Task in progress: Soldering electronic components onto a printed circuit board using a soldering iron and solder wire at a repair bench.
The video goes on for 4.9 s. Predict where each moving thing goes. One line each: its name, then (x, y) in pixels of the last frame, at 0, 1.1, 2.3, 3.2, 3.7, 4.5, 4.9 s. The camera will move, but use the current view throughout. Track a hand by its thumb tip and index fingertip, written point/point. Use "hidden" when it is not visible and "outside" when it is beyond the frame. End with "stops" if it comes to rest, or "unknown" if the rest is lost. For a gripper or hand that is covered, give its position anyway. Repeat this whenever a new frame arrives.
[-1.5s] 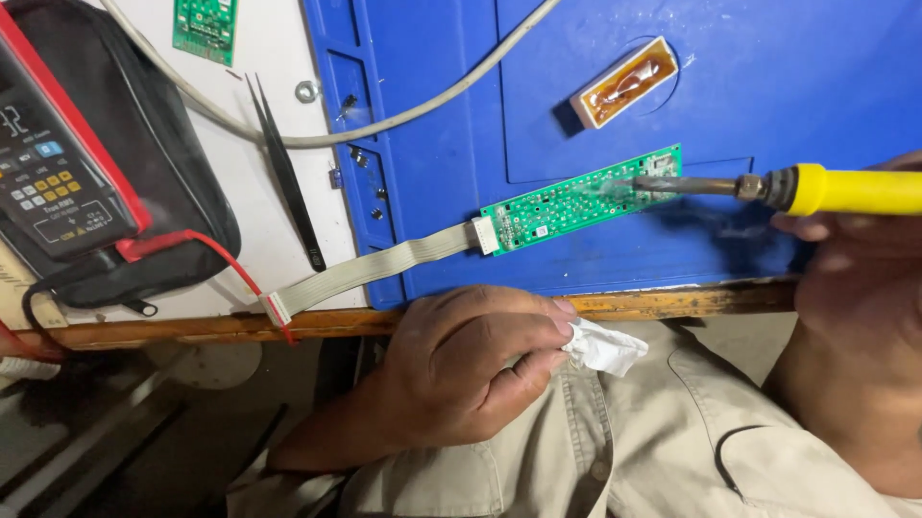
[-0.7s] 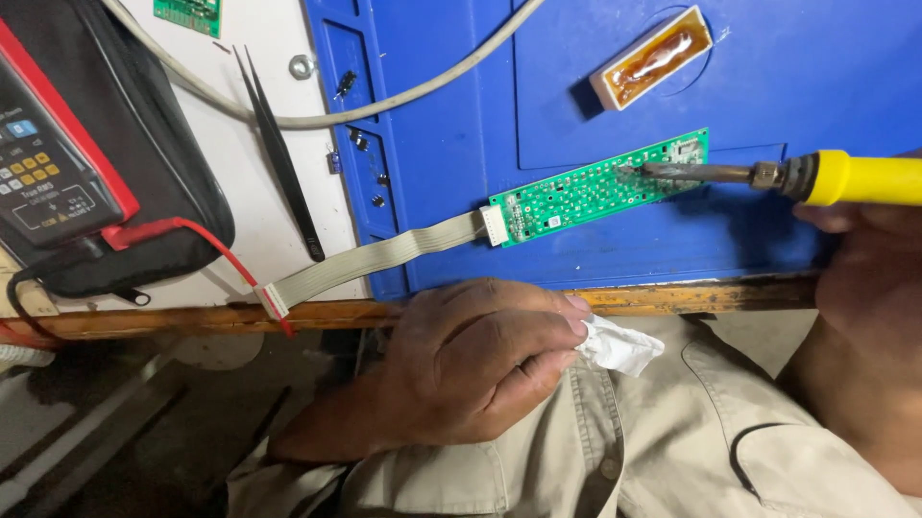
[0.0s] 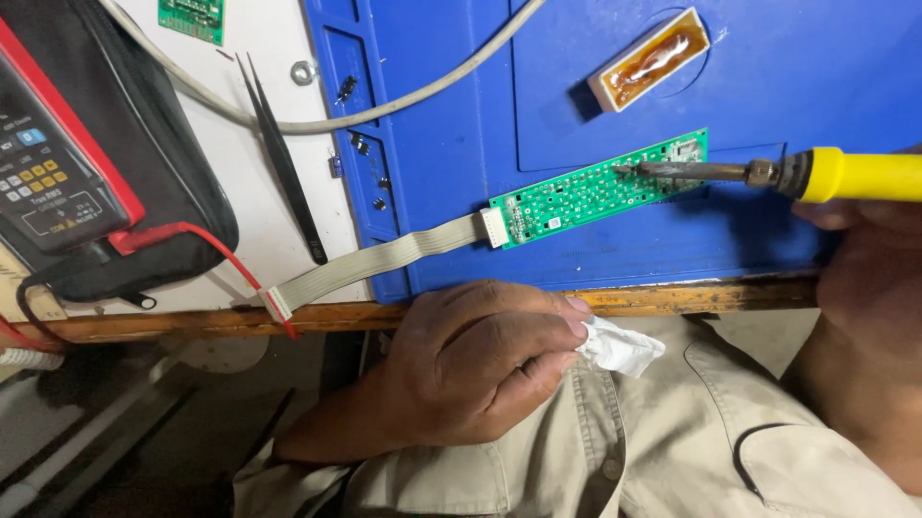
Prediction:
yellow-handled soldering iron: (831, 176) (827, 176) (846, 110) (841, 106) (865, 157) (823, 181) (824, 181)
right hand: (908, 191)/(870, 169) (886, 195)/(862, 191) outside/(878, 148) outside/(883, 137) outside/(879, 183) (879, 187)/(847, 200) (878, 184)/(871, 183)

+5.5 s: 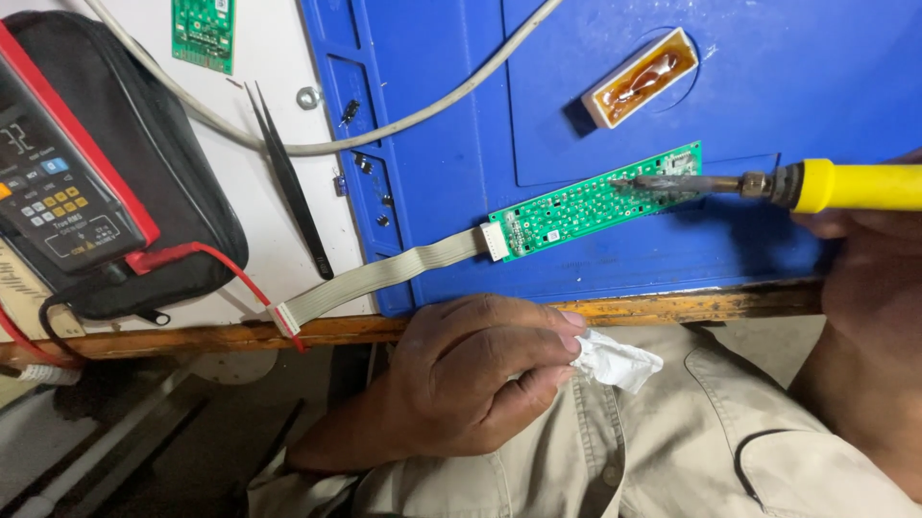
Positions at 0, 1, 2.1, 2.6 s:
yellow-handled soldering iron: (821, 186) (819, 185) (857, 103) (845, 108)
crumpled white tissue: (618, 361) (617, 363) (619, 380) (617, 381)
right hand: (904, 207)/(859, 198) (849, 183)/(838, 199) outside outside

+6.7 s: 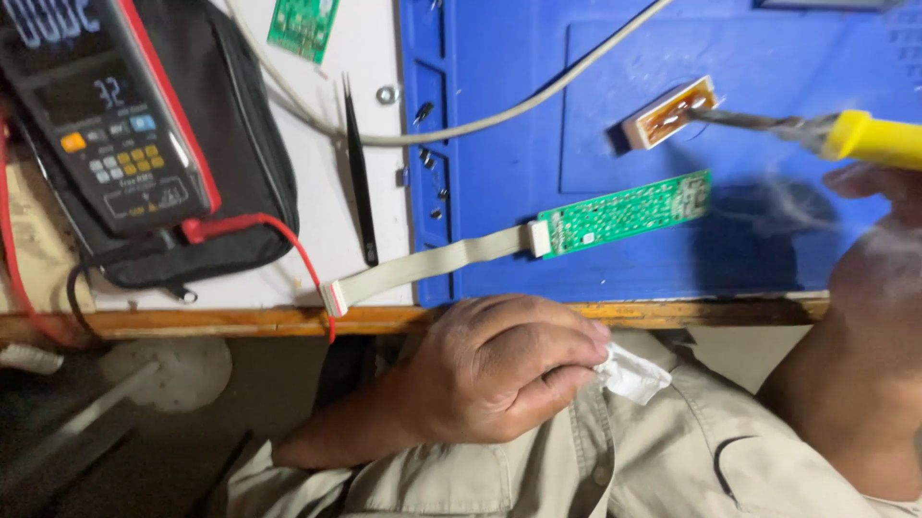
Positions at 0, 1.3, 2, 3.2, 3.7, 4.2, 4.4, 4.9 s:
yellow-handled soldering iron: (853, 135) (780, 242) (750, 247) (756, 241) (750, 241) (753, 241) (751, 241) (741, 244)
right hand: outside (883, 295)/(800, 262) (837, 271)/(786, 235) (814, 251)/(782, 232) (824, 265)/(783, 237) (836, 265)/(791, 240) (825, 264)/(787, 252) (820, 267)/(774, 249)

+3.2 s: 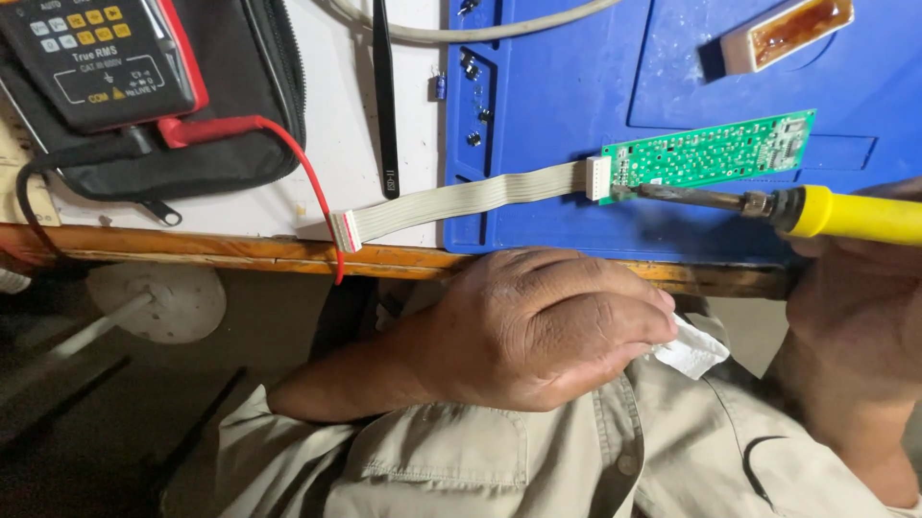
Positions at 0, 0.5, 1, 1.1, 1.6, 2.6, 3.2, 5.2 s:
yellow-handled soldering iron: (821, 211) (821, 210) (816, 212) (815, 211) (814, 212) (843, 214) outside (871, 208)
crumpled white tissue: (693, 348) (694, 348) (693, 350) (692, 350) (693, 349) (693, 351) (712, 352) (694, 352)
right hand: (894, 227)/(854, 203) (913, 243)/(859, 209) (919, 244)/(859, 214) (904, 242)/(853, 227) (915, 244)/(850, 221) (904, 222)/(911, 209) outside outside/(918, 219)

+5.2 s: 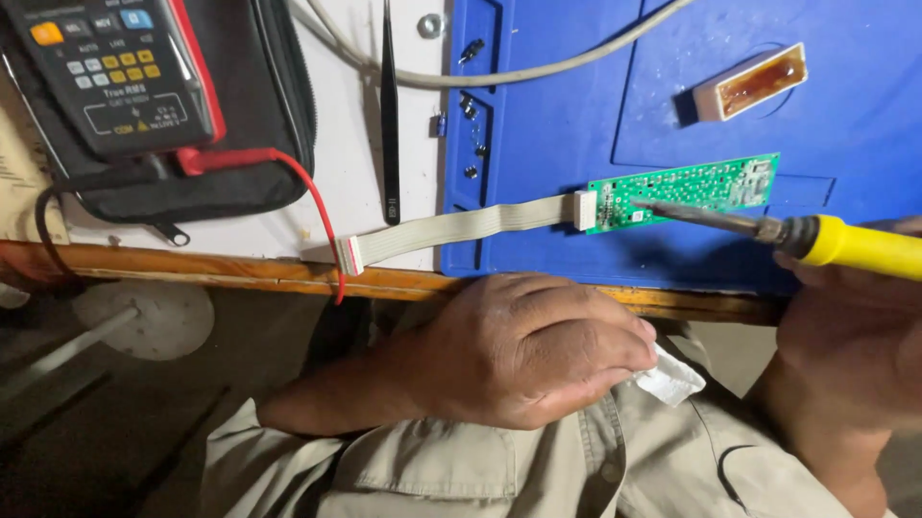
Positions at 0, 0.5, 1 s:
yellow-handled soldering iron: (833, 242) (802, 229) (790, 232)
right hand: outside/(875, 253) (649, 296)/(652, 299) (880, 299)/(814, 241)

